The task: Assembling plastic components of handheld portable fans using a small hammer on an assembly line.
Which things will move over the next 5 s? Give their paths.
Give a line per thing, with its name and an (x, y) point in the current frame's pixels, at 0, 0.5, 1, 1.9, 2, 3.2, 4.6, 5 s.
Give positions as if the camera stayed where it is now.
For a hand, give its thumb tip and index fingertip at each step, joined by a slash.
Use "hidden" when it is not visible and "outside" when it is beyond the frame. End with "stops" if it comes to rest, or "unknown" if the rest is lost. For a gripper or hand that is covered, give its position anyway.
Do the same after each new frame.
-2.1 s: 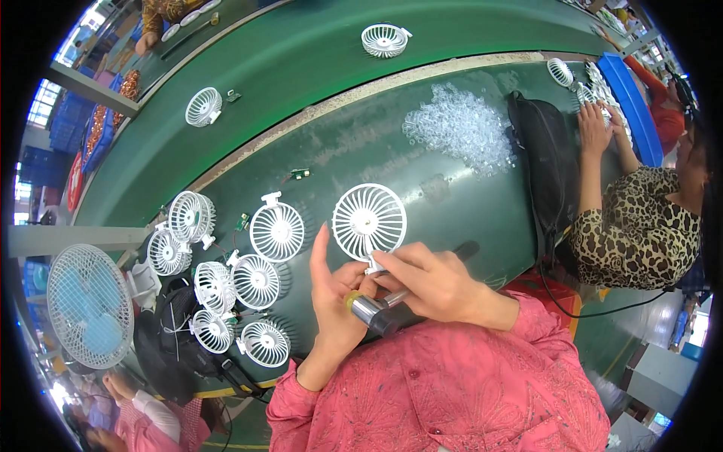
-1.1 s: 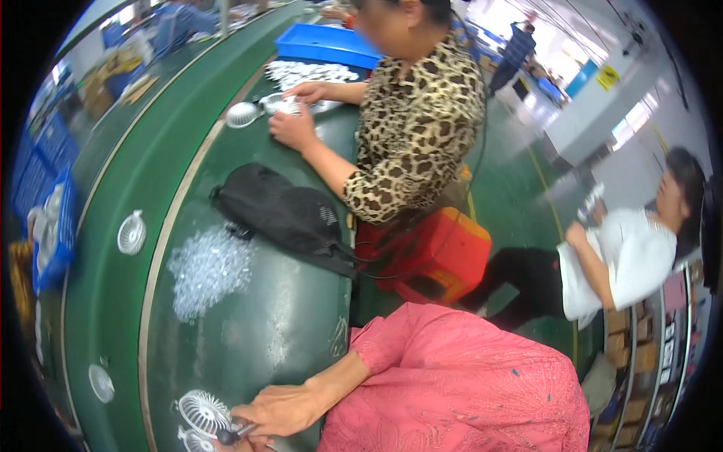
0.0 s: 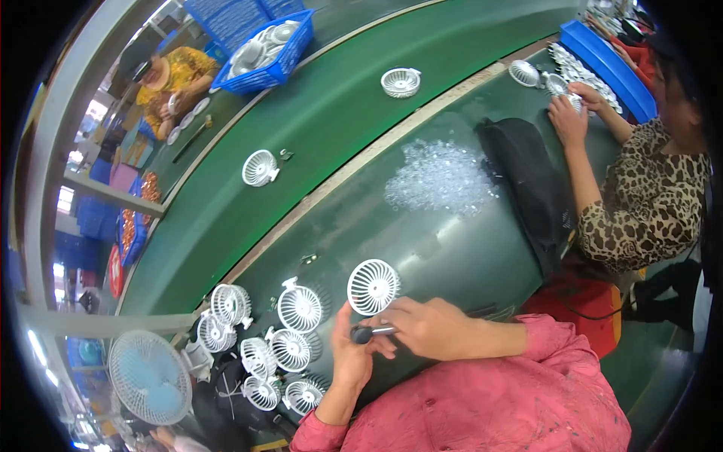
small hammer with yellow and black head: (382, 330) (384, 268) (401, 259) (454, 220) (450, 218) (412, 245) (410, 291) (411, 280)
white fan grille with circuit board: (373, 287) (372, 311) (362, 306) (365, 313) (364, 314) (369, 321) (368, 329) (372, 323)
left hand: (374, 322)/(357, 298) (387, 342)/(363, 319) (390, 325)/(383, 307) (386, 334)/(368, 313) (385, 334)/(368, 313) (393, 334)/(360, 303) (395, 331)/(351, 305) (388, 325)/(359, 298)
right hand: (398, 334)/(381, 322) (373, 292)/(382, 297) (411, 273)/(404, 250) (448, 234)/(456, 235) (446, 231)/(454, 233) (408, 268)/(405, 271) (396, 308)/(412, 313) (403, 295)/(421, 302)

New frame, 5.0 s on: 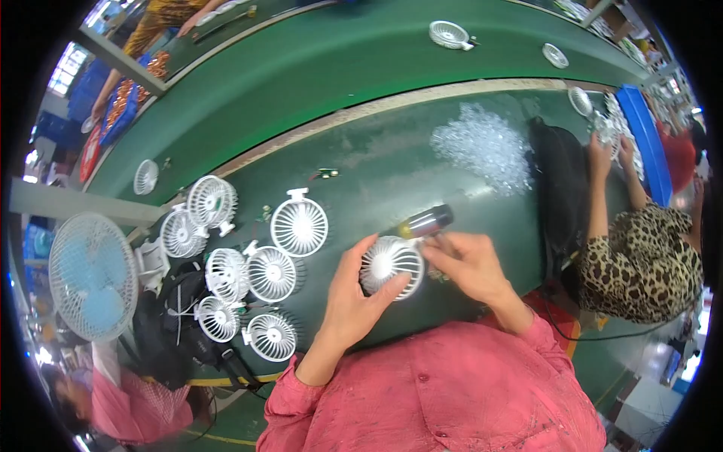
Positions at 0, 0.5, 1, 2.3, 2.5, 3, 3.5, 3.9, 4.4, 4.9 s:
small hammer with yellow and black head: (438, 236) (481, 189) (498, 201) (418, 188) (410, 186) (409, 246) (407, 251) (407, 247) stops
white fan grille with circuit board: (391, 268) (338, 143) (524, 53) stops
white fan grille with circuit board: (298, 226) (298, 226) (300, 221) (400, 236) (396, 235) (358, 222) (366, 230) (371, 230) (370, 231) (358, 225)
left hand: (399, 276)/(373, 238) (362, 177)/(333, 155) (325, 248)/(315, 242) (389, 253)/(405, 255) (395, 257)/(402, 255) (363, 244)/(377, 236) (375, 252)/(388, 243) (384, 252)/(393, 240) (380, 249)/(390, 236) (370, 248)/(376, 239)
right hand: (426, 248)/(438, 262) (461, 208)/(488, 225) (471, 205)/(460, 214) (410, 201)/(422, 225) (403, 201)/(410, 219) (402, 276)/(401, 263) (419, 277)/(415, 262) (421, 276)/(421, 265) (425, 274)/(420, 261) (417, 274)/(411, 263)

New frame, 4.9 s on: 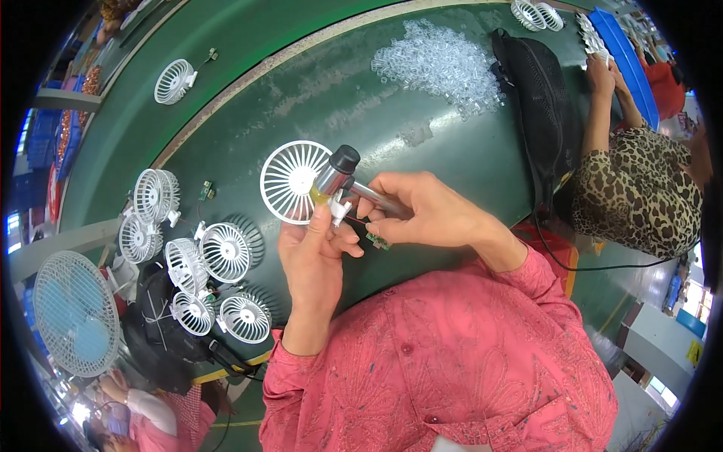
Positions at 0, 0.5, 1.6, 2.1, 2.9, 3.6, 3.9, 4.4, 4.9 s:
small hammer with yellow and black head: (361, 190) (364, 193) (361, 207) (357, 222) (360, 127) (389, 170) (472, 104) (457, 94) (430, 108)
white fan grille with circuit board: (299, 182) (308, 189) (320, 188) (320, 179) (343, 199) (344, 199) (339, 206) stops
left hand: (317, 206)/(326, 192) (325, 213)/(333, 195) (328, 215)/(338, 203) (326, 212)/(337, 206) (363, 231)/(348, 202) (365, 226)/(359, 200) (356, 236)/(351, 209) (355, 232)/(327, 197) (355, 225)/(317, 182)
right hand: (378, 227)/(371, 214) (385, 227)/(378, 214) (387, 222)/(381, 205) (377, 229)/(373, 216) (352, 161)/(360, 165) (419, 175)/(412, 162) (468, 119)/(469, 127) (462, 106)/(467, 103) (423, 130)/(426, 131)

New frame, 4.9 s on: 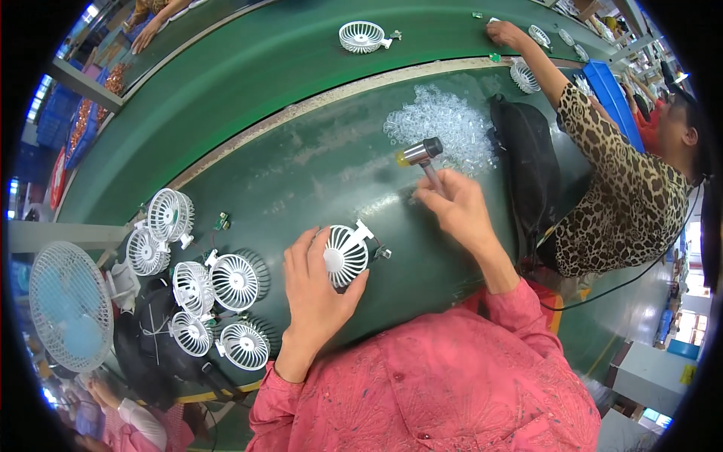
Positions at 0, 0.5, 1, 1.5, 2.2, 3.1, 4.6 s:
small hammer with yellow and black head: (430, 172) (397, 199) (398, 196) (402, 195) (404, 194) (400, 193) (405, 222)
white fan grille with circuit board: (340, 255) (361, 263) (361, 264) (361, 264) (364, 265) (355, 265) (353, 268)
right hand: (422, 192)/(425, 192) (391, 215)/(384, 231) (390, 217)/(381, 232) (390, 217)/(379, 232) (395, 217)/(384, 227) (391, 220)/(382, 229) (387, 248)/(387, 243)

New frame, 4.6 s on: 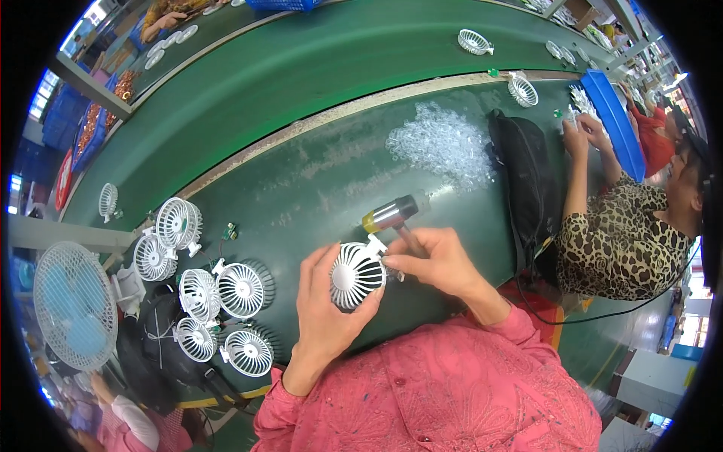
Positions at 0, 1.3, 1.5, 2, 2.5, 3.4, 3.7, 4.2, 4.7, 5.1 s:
small hammer with yellow and black head: (406, 234) (490, 226) (464, 222) (492, 194) (487, 196) (445, 225) (497, 238) (502, 236) (439, 234) (371, 225)
white fan grille with circuit board: (356, 276) (273, 182) (306, 196) stops
white fan grille with circuit board: (107, 200) (107, 200) (107, 200) (107, 200) (115, 191) (322, 175) (302, 200) stops
white fan grille with circuit board: hidden (101, 217) (101, 217) (101, 217) (101, 217) (101, 217) (101, 217) (140, 208) (132, 191) (294, 244)
left hand: (372, 290)/(338, 246) (292, 216)/(280, 195) (282, 229)/(268, 201) (285, 195)/(267, 166) (124, 207)/(113, 194) (302, 211)/(303, 197) (288, 226)/(286, 213) (155, 206)/(145, 208) (136, 193)/(131, 200) (288, 263)/(281, 254)
right hand: (388, 259)/(388, 254) (450, 221)/(440, 216) (422, 217)/(422, 206) (461, 184)/(448, 202) (440, 193)/(434, 204) (412, 223)/(410, 206) (443, 227)/(444, 237) (473, 220)/(460, 233) (409, 231)/(403, 220) (360, 242)/(356, 242)

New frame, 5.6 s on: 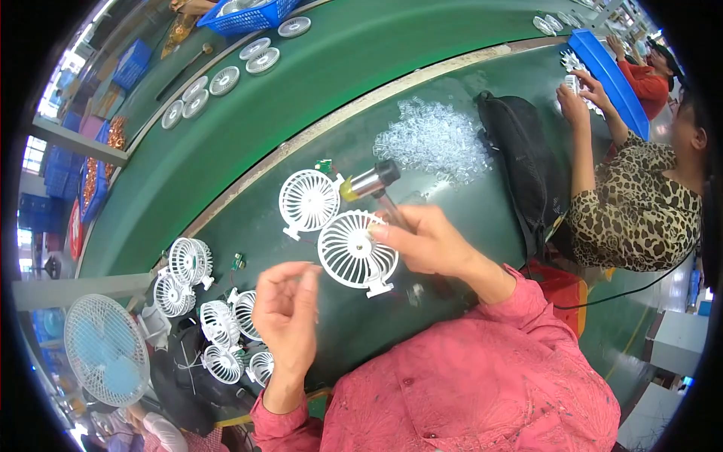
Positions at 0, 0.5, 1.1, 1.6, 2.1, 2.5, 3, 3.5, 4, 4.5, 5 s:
small hammer with yellow and black head: (385, 201) (367, 195) (383, 259) (378, 298) (354, 323) (361, 342) (398, 283) (361, 297) (375, 291) (381, 278) (376, 249)
white fan grille with circuit board: (358, 249) (335, 247) (326, 246) (328, 243) (317, 259) (329, 268) (312, 266) (308, 263) (331, 268) (336, 303) (351, 299)
left hand: (315, 279)/(306, 263) (339, 278)/(355, 264) (339, 277)/(336, 269) (353, 283)/(341, 253) (333, 297)/(304, 270) (345, 311)/(293, 273) (328, 301)/(287, 269) (323, 299)/(291, 267) (338, 304)/(305, 270) (345, 324)/(315, 287) (368, 318)/(368, 298)
right hand: (374, 232)/(377, 244) (359, 223)/(363, 232) (371, 289)/(372, 289) (389, 297)/(371, 282) (367, 314)/(356, 299) (368, 316)/(348, 295) (378, 298)/(368, 283) (369, 310)/(362, 292) (377, 306)/(371, 292) (370, 305)/(367, 292) (380, 265)/(394, 259)

